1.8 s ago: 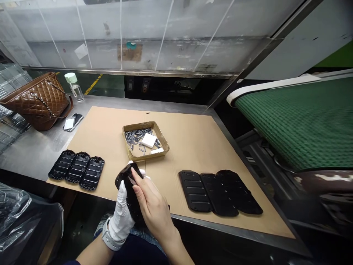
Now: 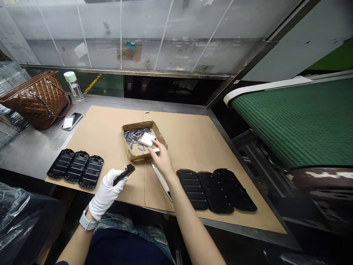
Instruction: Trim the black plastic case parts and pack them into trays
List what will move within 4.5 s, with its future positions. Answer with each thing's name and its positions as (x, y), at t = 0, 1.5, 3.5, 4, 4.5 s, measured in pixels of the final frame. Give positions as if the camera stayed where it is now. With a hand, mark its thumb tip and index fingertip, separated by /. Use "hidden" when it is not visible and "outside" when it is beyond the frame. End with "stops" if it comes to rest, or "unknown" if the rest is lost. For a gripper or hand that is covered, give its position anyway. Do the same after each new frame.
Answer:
black plastic case part: (124, 174) (120, 181) (122, 168) (125, 183) (135, 177)
white sponge block: (148, 140) (128, 171) (147, 135) (151, 136) (151, 136)
left hand: (125, 178)/(126, 177) (126, 176)/(128, 181) (112, 161)/(117, 155) (127, 172)/(127, 178) (131, 178)/(131, 171)
right hand: (147, 149)/(147, 143) (125, 177)/(121, 167) (142, 139)/(145, 132) (128, 171)/(129, 170) (149, 172)/(140, 169)

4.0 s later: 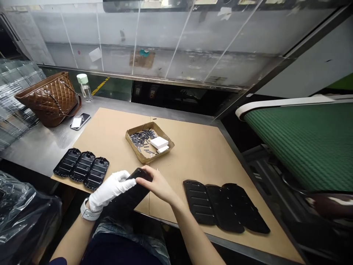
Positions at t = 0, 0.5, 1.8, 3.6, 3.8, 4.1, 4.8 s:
black plastic case part: (132, 188) (142, 183) (142, 191) (153, 211) (153, 212) (159, 211) (154, 193)
left hand: (136, 177)/(135, 184) (139, 184)/(139, 176) (143, 194)/(144, 191) (142, 203)/(146, 199) (147, 209)/(145, 209) (151, 210)/(150, 211) (149, 195)/(153, 193)
right hand: (136, 176)/(137, 175) (157, 179)/(147, 175) (140, 188)/(143, 188) (140, 223)/(152, 210) (138, 224)/(152, 215) (145, 222)/(156, 208) (152, 179)/(151, 185)

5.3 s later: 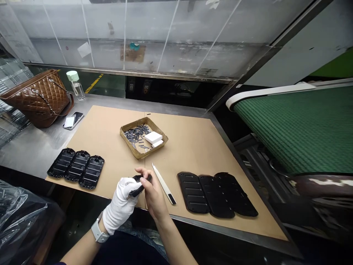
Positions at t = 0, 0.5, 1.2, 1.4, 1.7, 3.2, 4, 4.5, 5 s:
black plastic case part: (140, 185) (135, 184) (129, 183) (125, 183) (110, 177) (106, 184) stops
black plastic case part: hidden hidden hidden hidden hidden (165, 198) (133, 180) (119, 176) (108, 168)
left hand: (137, 191)/(143, 185) (135, 192)/(140, 185) (130, 188)/(135, 185) (125, 189)/(131, 185) (89, 182)/(94, 173) (145, 173)/(177, 195) (134, 192)/(128, 178) (120, 179)/(123, 168) (106, 164)/(114, 158)
right hand: (141, 177)/(145, 179) (138, 177)/(141, 179) (135, 182)/(135, 178) (131, 191)/(131, 188) (115, 192)/(111, 192) (188, 183)/(186, 190) (135, 190)/(146, 167) (134, 184)/(129, 177) (121, 199)/(119, 197)

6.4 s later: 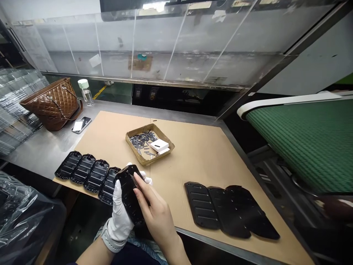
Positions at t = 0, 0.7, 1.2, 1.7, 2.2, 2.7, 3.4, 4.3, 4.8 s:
black plastic case part: (131, 194) (133, 196) (133, 200) (133, 201) (132, 201) (133, 200) (124, 189) (148, 206) (143, 208)
white trimming knife: (146, 197) (143, 198) (142, 200) (143, 202) (143, 202) (143, 202) (165, 189) (170, 187) (170, 187)
left hand: (121, 181)/(135, 176) (116, 181)/(130, 175) (116, 184)/(129, 175) (116, 185)/(128, 173) (117, 186)/(128, 175) (119, 185)/(130, 178) (102, 169)/(124, 165) (144, 211)/(146, 209) (142, 212)/(142, 210)
right hand: (136, 191)/(132, 172) (136, 192)/(131, 175) (135, 192)/(131, 170) (136, 193)/(131, 172) (136, 193)/(131, 172) (137, 193)/(131, 173) (157, 175)/(155, 169) (169, 212)/(152, 195) (162, 205)/(144, 194)

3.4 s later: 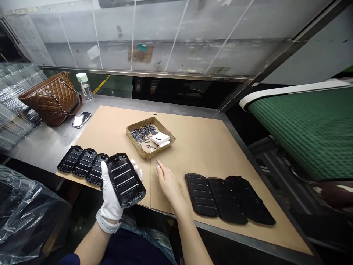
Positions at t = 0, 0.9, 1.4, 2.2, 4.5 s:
black plastic case part: (126, 180) (150, 196) (145, 198) (147, 200) (141, 191)
left hand: (105, 162)/(126, 158) (147, 200)/(148, 198) (145, 201)/(145, 199) (150, 204)/(154, 200) unknown
right hand: (158, 167)/(156, 162) (171, 201)/(154, 185) (164, 194)/(146, 185) (164, 195)/(153, 188) (152, 190)/(148, 184)

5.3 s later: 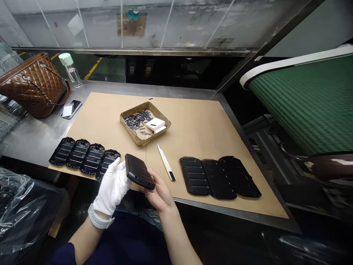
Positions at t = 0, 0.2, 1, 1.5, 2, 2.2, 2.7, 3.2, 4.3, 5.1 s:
black plastic case part: (140, 172) (138, 171) (139, 166) (139, 163) (139, 166) (139, 167) (127, 172) (149, 172) (154, 185) (151, 182)
left hand: (119, 159)/(133, 154) (121, 161)/(134, 157) (131, 167)/(132, 162) (131, 161)/(138, 157) (131, 165)/(133, 157) (130, 165)/(134, 158) (121, 164)/(132, 161) (140, 175)/(142, 176) (143, 188)/(143, 191) (148, 186)/(140, 186)
right hand: (145, 168)/(143, 168) (146, 167)/(145, 167) (142, 183)/(143, 157) (159, 161)/(148, 163) (158, 164)/(145, 162) (151, 167)/(143, 162) (129, 185)/(126, 175) (156, 171)/(171, 156) (157, 185)/(154, 189) (155, 180)/(155, 186)

